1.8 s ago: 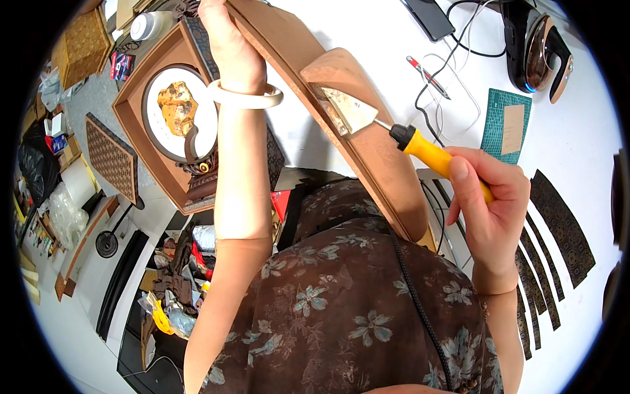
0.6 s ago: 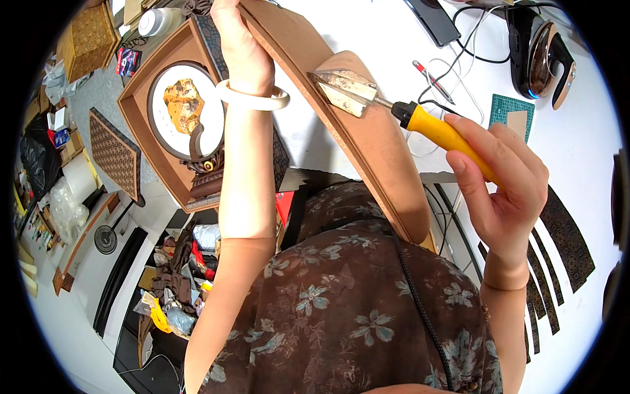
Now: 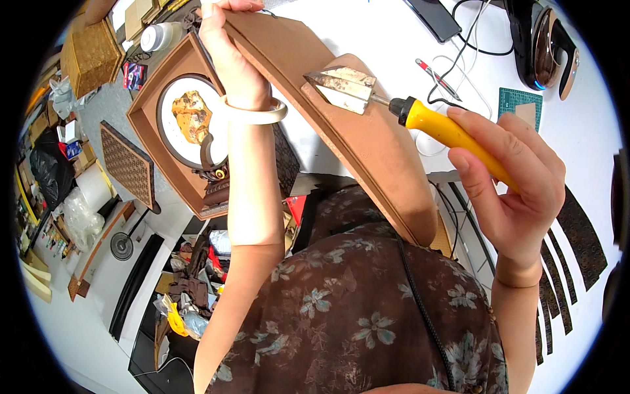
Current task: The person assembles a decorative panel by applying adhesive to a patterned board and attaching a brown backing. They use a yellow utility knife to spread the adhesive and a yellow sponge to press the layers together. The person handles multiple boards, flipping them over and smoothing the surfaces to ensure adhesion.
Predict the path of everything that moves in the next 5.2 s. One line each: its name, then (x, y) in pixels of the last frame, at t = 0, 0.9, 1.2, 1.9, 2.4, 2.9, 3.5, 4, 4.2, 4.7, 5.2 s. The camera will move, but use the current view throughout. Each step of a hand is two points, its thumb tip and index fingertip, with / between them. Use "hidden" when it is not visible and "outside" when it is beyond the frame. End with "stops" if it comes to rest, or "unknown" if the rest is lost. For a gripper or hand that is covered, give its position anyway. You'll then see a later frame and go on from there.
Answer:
small triangular iron with yellow handle: (406, 112) (415, 87) (421, 88) (428, 166) (427, 164) (424, 164) (413, 162) (419, 176) (407, 167) (410, 169) (406, 175)
patterned board with brown backing: (340, 113) (338, 111) (344, 111) (338, 112) (333, 109) (328, 106) (329, 107) stops
left hand: (198, 13)/(243, 5) (307, 134)/(279, 93) (306, 136)/(276, 99) (314, 125)/(287, 85) (322, 121)/(296, 79) (323, 118)/(295, 82) (318, 120)/(288, 84) (319, 125)/(288, 86) (315, 127)/(287, 87) (315, 124)/(288, 88) (308, 122)/(285, 90)
right hand: (460, 148)/(462, 109) (445, 124)/(431, 104) (451, 127)/(437, 105) (464, 203)/(464, 169) (480, 173)/(452, 174) (477, 186)/(457, 178) (465, 192)/(449, 180) (465, 201)/(450, 190) (459, 190)/(442, 183) (460, 195)/(444, 187) (453, 203)/(442, 196)

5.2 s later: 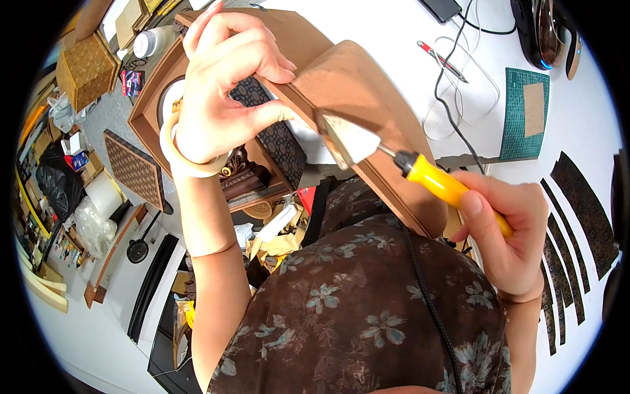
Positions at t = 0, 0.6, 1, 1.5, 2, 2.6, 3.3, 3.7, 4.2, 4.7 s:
small triangular iron with yellow handle: (409, 164) (416, 170) (394, 127) (515, 74) (561, 31) outside hidden hidden hidden hidden
patterned board with brown backing: (327, 98) (326, 100) (327, 102) (353, 105) (400, 105) (412, 116) (470, 91) (438, 127) (416, 96) (406, 101)
left hand: (301, 114)/(274, 83) (306, 111)/(278, 83) (311, 112)/(282, 67) (324, 130)/(321, 113) (356, 132)/(359, 129) (371, 117)/(371, 104) (390, 112)/(385, 115) (383, 155)/(384, 155) (317, 92)/(273, 74) (346, 74)/(306, 77)
right hand: (461, 193)/(450, 185) (468, 198)/(453, 184) (470, 149)/(439, 142) (546, 114)/(522, 125) unknown

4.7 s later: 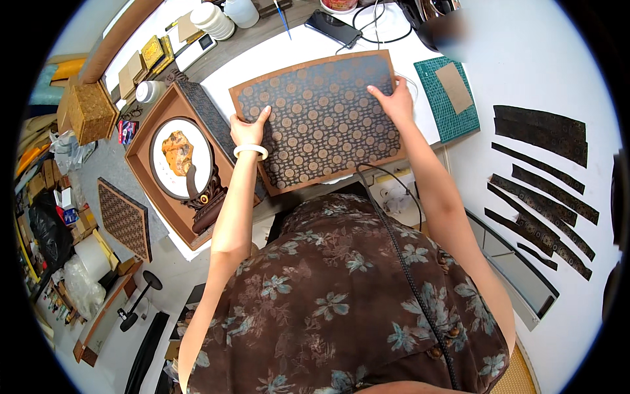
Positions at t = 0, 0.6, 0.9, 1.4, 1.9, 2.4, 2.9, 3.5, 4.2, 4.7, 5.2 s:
left hand: (270, 108)/(245, 118) (274, 129)/(255, 138) (275, 133)/(255, 143) (276, 131)/(254, 141) (268, 113)/(254, 123) (266, 113)/(251, 127) (295, 171)/(279, 179) (292, 174)/(277, 181) (266, 105)/(250, 109) (267, 110)/(250, 118) (258, 117)/(249, 127)

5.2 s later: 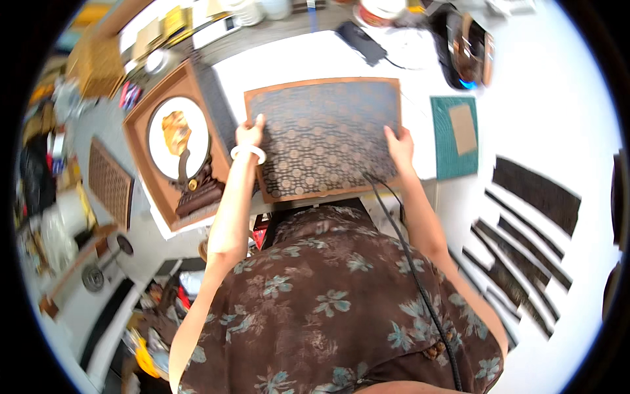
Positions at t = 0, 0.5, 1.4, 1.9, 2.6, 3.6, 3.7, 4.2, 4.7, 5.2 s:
patterned board with brown backing: (325, 136) (283, 116) (206, 134) (208, 134) (209, 132) (214, 136) (216, 138) (214, 128) stops
left hand: (262, 115)/(251, 122) (207, 174)/(221, 156) (184, 204)/(201, 185) (201, 201)/(216, 186) (201, 193)/(231, 200) (196, 192)/(190, 189) (196, 193)/(191, 191) (150, 142)/(155, 142) (150, 97)/(153, 96) (149, 114)/(154, 116)
right hand: (389, 127)/(401, 126) (344, 36)/(356, 12) (259, 102)/(263, 104) (250, 100)/(255, 105) (248, 95)/(264, 88) (277, 159)/(288, 141) (278, 159)/(288, 141) (260, 81)/(268, 81) (230, 35)/(238, 37) (246, 49)/(263, 44)

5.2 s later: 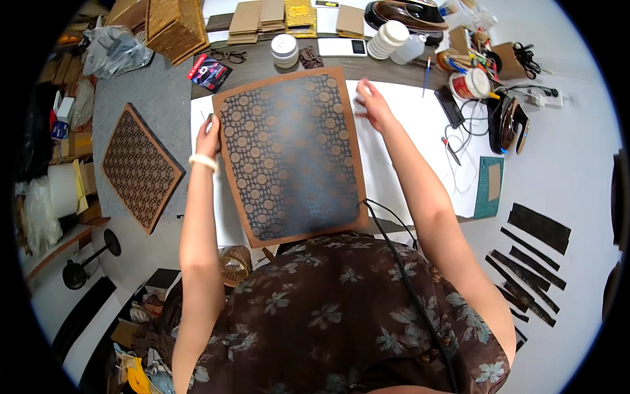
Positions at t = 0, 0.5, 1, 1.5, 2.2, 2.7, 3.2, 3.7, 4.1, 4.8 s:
left hand: (214, 117)/(212, 120) (232, 158)/(224, 157) (250, 187)/(226, 176) (285, 198)/(283, 152) (286, 199)/(285, 152) (289, 196)/(287, 150) (286, 151)/(275, 130) (287, 151)/(277, 128) (290, 150)/(276, 127) (286, 151)/(272, 128)
right hand: (350, 87)/(356, 84) (343, 139)/(355, 124) (337, 177)/(358, 145) (328, 171)/(356, 143) (328, 188)/(310, 148) (312, 172)/(304, 137) (293, 155)/(286, 132) (293, 156)/(286, 133) (297, 147)/(290, 122) (303, 161)/(301, 135)

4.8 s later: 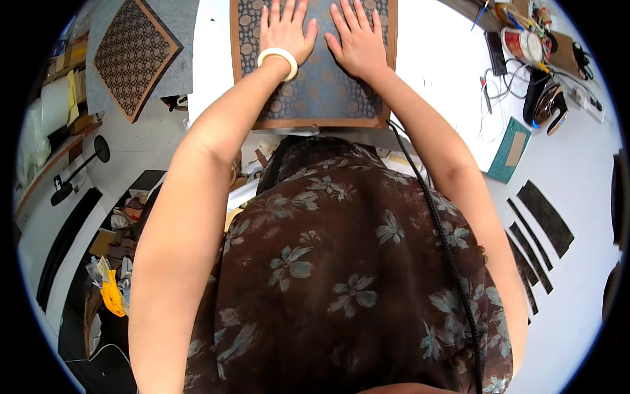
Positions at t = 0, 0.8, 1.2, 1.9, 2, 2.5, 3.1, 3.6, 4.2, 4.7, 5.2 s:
left hand: (311, 22)/outside (315, 22)/outside (320, 20)/outside (196, 161)/(195, 158) (197, 160)/(197, 157) (195, 182)/(198, 182) (134, 184)/(136, 184) (116, 166)/(119, 164) (73, 133)/(78, 129) (68, 115)/(71, 109) (65, 120)/(70, 114)
right hand: (329, 36)/(334, 8) (333, 35)/(340, 7) (332, 30)/(336, 3) (347, 99)/(345, 90) (306, 96)/(300, 89) (150, 116)/(146, 115) (112, 159)/(113, 154) (91, 129)/(93, 125) (66, 120)/(69, 118) (75, 99)/(79, 95) (83, 101)/(86, 98)

